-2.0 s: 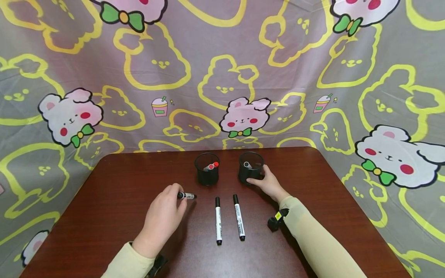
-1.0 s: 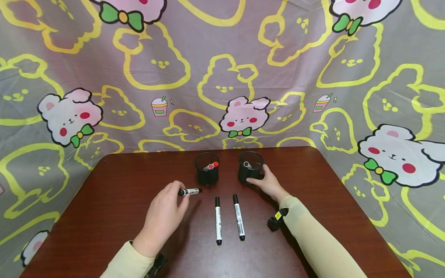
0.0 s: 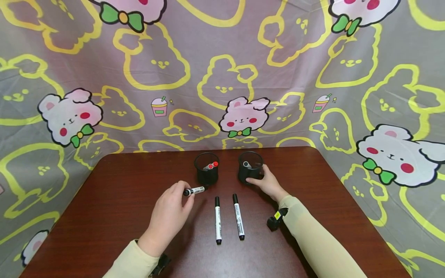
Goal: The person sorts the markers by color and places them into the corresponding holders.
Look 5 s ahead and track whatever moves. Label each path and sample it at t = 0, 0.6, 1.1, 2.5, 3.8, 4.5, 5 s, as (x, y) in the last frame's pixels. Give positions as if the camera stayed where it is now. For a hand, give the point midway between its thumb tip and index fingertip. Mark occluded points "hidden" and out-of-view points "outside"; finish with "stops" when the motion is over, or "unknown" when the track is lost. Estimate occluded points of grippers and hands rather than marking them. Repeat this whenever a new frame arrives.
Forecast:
white marker with black cap: (195, 191) (199, 190) (201, 188) (218, 171) (237, 167) (246, 166) (249, 164)
left hand: (190, 194) (193, 194) (196, 192) (212, 175) (231, 169) (243, 167) (246, 166)

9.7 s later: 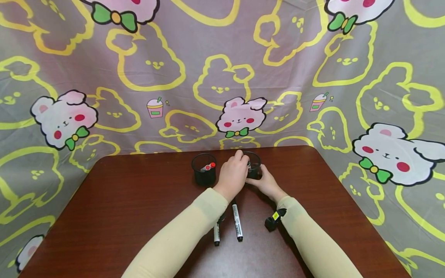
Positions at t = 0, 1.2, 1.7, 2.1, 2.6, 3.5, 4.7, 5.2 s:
left hand: (247, 164) (245, 166) (246, 166) (245, 165) (238, 171) (216, 194) (215, 224) (217, 225)

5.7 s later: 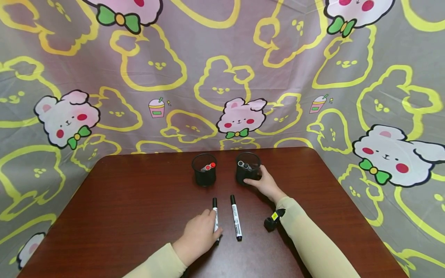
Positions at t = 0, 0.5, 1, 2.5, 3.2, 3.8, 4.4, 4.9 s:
white marker with black cap: (216, 221) (216, 221) (217, 221) (216, 221) (216, 220) (215, 220) (212, 216) (209, 211)
left hand: (217, 224) (217, 229) (218, 231) (216, 234) (215, 236) (213, 237) (208, 229) (203, 218)

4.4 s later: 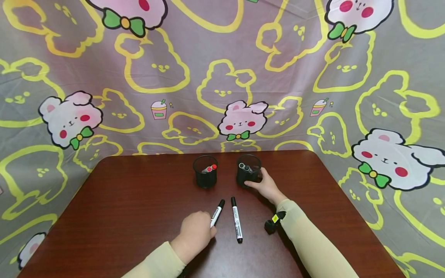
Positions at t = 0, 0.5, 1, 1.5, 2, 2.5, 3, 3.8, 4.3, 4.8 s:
white marker with black cap: (215, 217) (211, 211) (209, 208) (209, 205) stops
left hand: (209, 230) (204, 219) (202, 212) (204, 207) (207, 203) (207, 202) stops

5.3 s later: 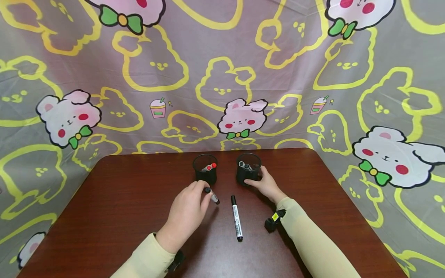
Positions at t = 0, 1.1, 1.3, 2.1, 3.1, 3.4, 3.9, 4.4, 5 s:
white marker with black cap: (212, 196) (220, 179) (222, 176) (226, 168) (230, 164) (231, 164) stops
left hand: (210, 193) (217, 178) (218, 174) (221, 167) (227, 162) (227, 161) (229, 161) stops

